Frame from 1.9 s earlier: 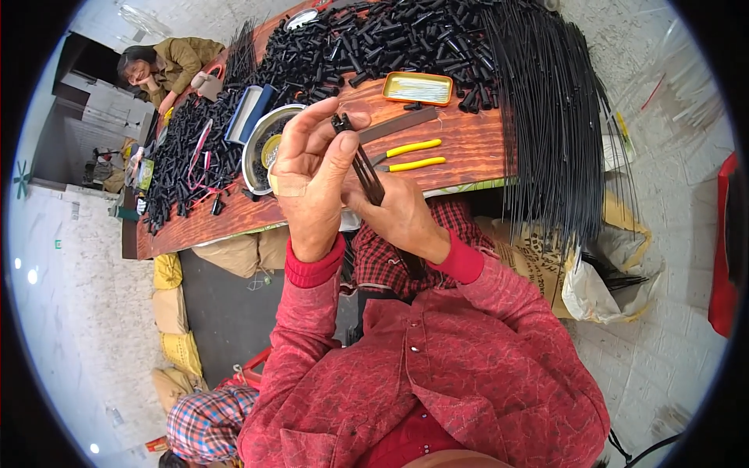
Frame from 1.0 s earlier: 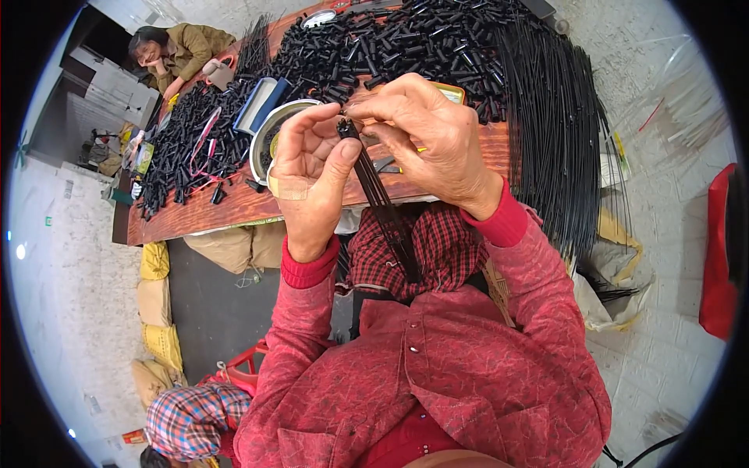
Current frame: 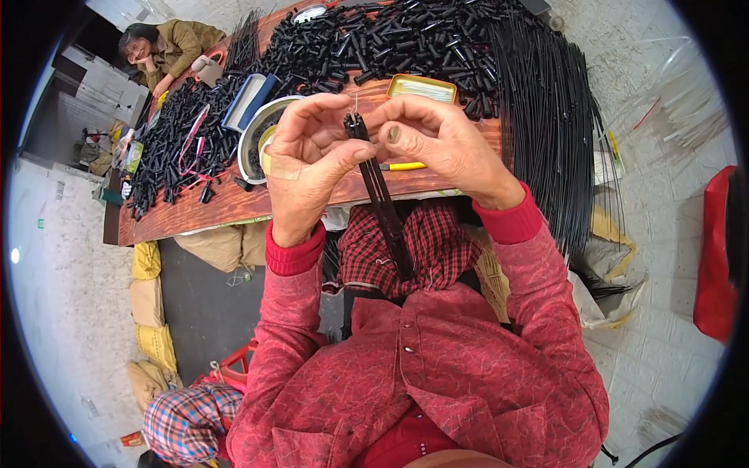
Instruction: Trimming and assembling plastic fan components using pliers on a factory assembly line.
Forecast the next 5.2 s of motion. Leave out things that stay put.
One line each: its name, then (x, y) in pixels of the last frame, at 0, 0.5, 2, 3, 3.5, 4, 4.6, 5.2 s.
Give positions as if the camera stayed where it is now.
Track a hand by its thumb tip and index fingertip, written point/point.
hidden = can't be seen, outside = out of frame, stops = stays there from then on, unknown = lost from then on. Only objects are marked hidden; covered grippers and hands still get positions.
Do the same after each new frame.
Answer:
bundle of thin black ribs on a wire: (382, 201) (375, 202) (364, 202) (351, 214) (348, 213) (342, 221) (299, 260) (332, 182)
left hand: (365, 147)/(338, 96) (373, 152)/(330, 67) (338, 138)/(337, 119) (317, 150)/(319, 132) (314, 149)/(316, 133) (317, 165)/(309, 153) (290, 296)/(273, 254) (297, 122)/(289, 117)
right hand: (385, 128)/(367, 127) (367, 132)/(357, 124) (356, 122)/(354, 126) (335, 153)/(331, 143) (326, 155)/(321, 146) (329, 168)/(313, 162) (311, 275)/(310, 253) (333, 155)/(332, 151)

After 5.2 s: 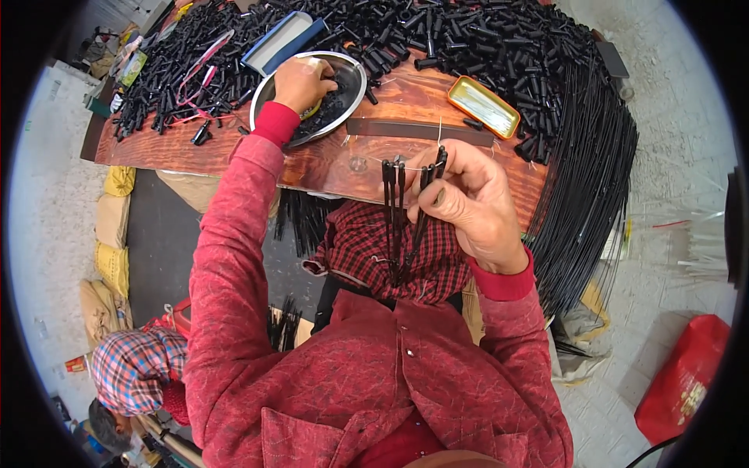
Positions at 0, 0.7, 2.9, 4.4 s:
bundle of thin black ribs on a wire: (406, 220) (398, 232) (403, 253) (405, 312)
round black plastic hub: hidden (367, 100) (390, 143) (424, 254)
left hand: (335, 83)/(327, 73) (349, 101)/(385, 73) (374, 173)/(390, 115) (392, 303)/(411, 262)
right hand: (427, 193)/(411, 172) (406, 155)/(386, 145) (405, 179)/(382, 167) (425, 275)/(408, 252)

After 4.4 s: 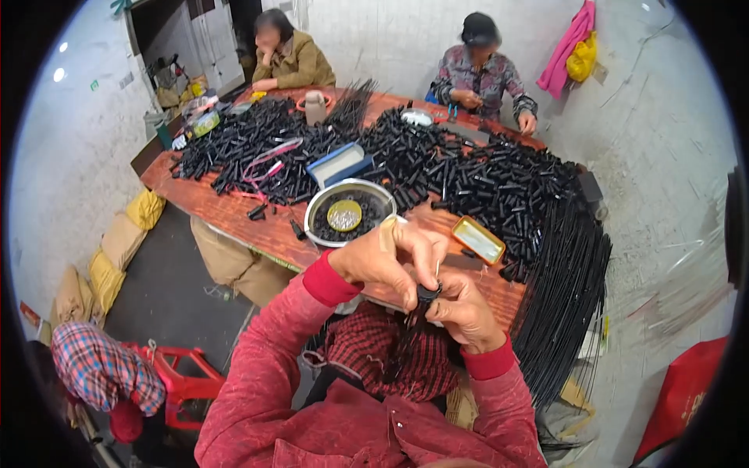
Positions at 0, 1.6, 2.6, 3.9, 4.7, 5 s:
bundle of thin black ribs on a wire: (413, 330) (399, 302) (396, 295) (395, 292) (409, 296) (420, 293)
round black plastic hub: (428, 291) hidden (394, 220) (388, 218) (428, 226) (449, 219)
left hand: (408, 312)/(422, 288) (404, 244)/(413, 224) (388, 228)/(398, 207) (394, 230)/(400, 208) (431, 232)/(448, 212) (449, 224)/(463, 225)
right hand: (428, 309)/(417, 300) (409, 257)/(403, 253) (396, 244)/(399, 247) (391, 243)/(409, 261) (434, 259)/(410, 298) (454, 258)/(421, 284)

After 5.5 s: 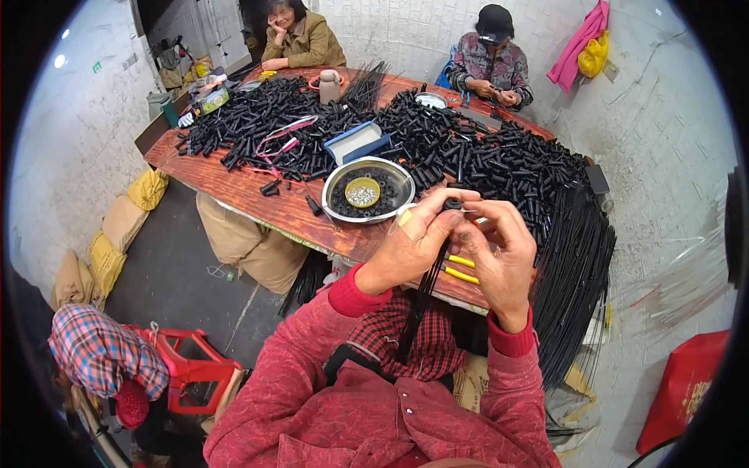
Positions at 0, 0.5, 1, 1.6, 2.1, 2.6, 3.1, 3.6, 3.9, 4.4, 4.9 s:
bundle of thin black ribs on a wire: (427, 285) (430, 314) (444, 275) (400, 261) (392, 276) (440, 295) (468, 296) (463, 292) (465, 294) (457, 294) (443, 288)
yellow-handled pliers: (454, 267) (454, 267) (454, 267) (460, 268) (452, 271) (509, 257) (521, 271) (523, 262) (528, 258) (517, 280) (464, 279)
round black plastic hub: (452, 205) (476, 225) (432, 196) (374, 178) (406, 191) (456, 210) (479, 224) (473, 226) (480, 223) (472, 226) (450, 214)
left hand: (457, 213)/(471, 194) (484, 228)/(487, 220) (435, 199)/(445, 189) (366, 173)/(386, 172) (411, 193)/(430, 189) (462, 215)/(474, 204) (483, 228)/(501, 214) (482, 236)/(500, 214) (488, 235)/(500, 223) (474, 228)/(489, 224) (439, 212)/(463, 209)
right hand: (467, 226)/(472, 205) (503, 238)/(501, 232) (474, 249)/(473, 243) (476, 280)/(484, 265) (465, 284)/(460, 270) (504, 266)/(499, 274) (529, 296)/(519, 295) (531, 290)/(526, 286) (539, 284)/(540, 271) (522, 290)/(522, 321) (491, 279)/(482, 324)

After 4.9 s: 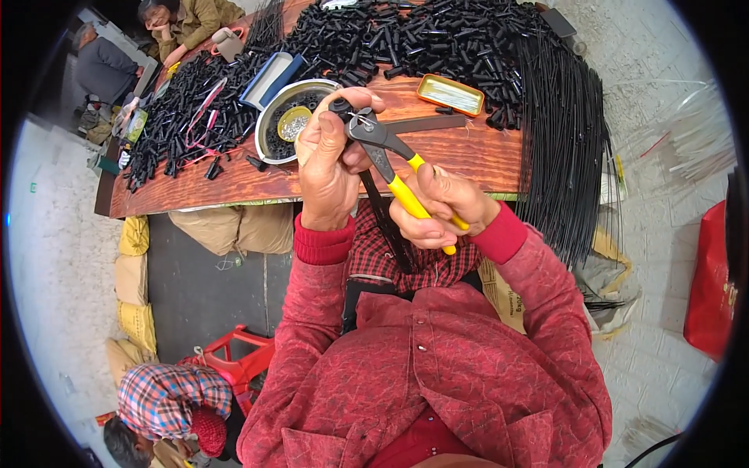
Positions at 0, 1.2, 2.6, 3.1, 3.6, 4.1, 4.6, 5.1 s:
yellow-handled pliers: (403, 171) (448, 152) (444, 178) (441, 140) (441, 131) (437, 135) (436, 130) (424, 133)
round black plastic hub: (341, 108) (357, 107) (352, 95) (355, 97) (355, 95) (350, 98) (348, 98) (334, 105)
left hand: (320, 112)/(360, 94) (358, 121)/(382, 92) (335, 99)/(378, 74) (333, 102)/(383, 89) (347, 99)/(385, 86) (339, 103)/(378, 87) (339, 103)/(373, 82) (319, 113)/(355, 88)
right hand: (429, 161)/(446, 217) (474, 129)/(461, 198) (478, 183)/(444, 212) (462, 160)/(436, 155) (464, 153)/(436, 138) (461, 153)/(439, 152) (459, 144)/(437, 146) (442, 142)/(426, 155)

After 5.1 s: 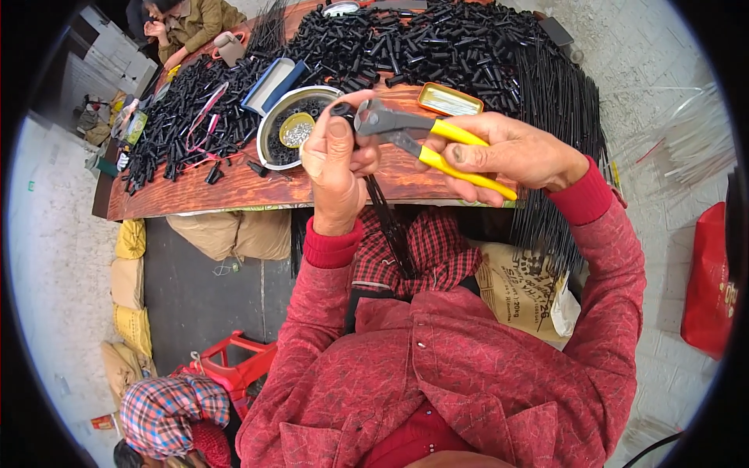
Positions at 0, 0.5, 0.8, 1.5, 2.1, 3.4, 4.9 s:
bundle of thin black ribs on a wire: (377, 197) (315, 225) (294, 223) (278, 209) (287, 201) (339, 195) (385, 197)
yellow-handled pliers: (429, 142) (394, 121) (314, 122) (298, 133) (305, 109) (351, 121) (417, 94)
round black plastic hub: (343, 112) (236, 179) (232, 185) (233, 176) (242, 162) (291, 123) (352, 107)
left hand: (330, 120)/(362, 96) (222, 192)/(243, 152) (220, 198)/(242, 160) (222, 188)/(244, 158) (231, 172)/(255, 143) (316, 126)/(311, 107) (347, 114)/(371, 86)
right hand: (448, 151)/(430, 162) (396, 138)/(393, 138) (320, 130)/(325, 123) (309, 127)/(305, 126) (303, 119)/(307, 110) (344, 128)/(344, 113) (384, 104)/(376, 108)

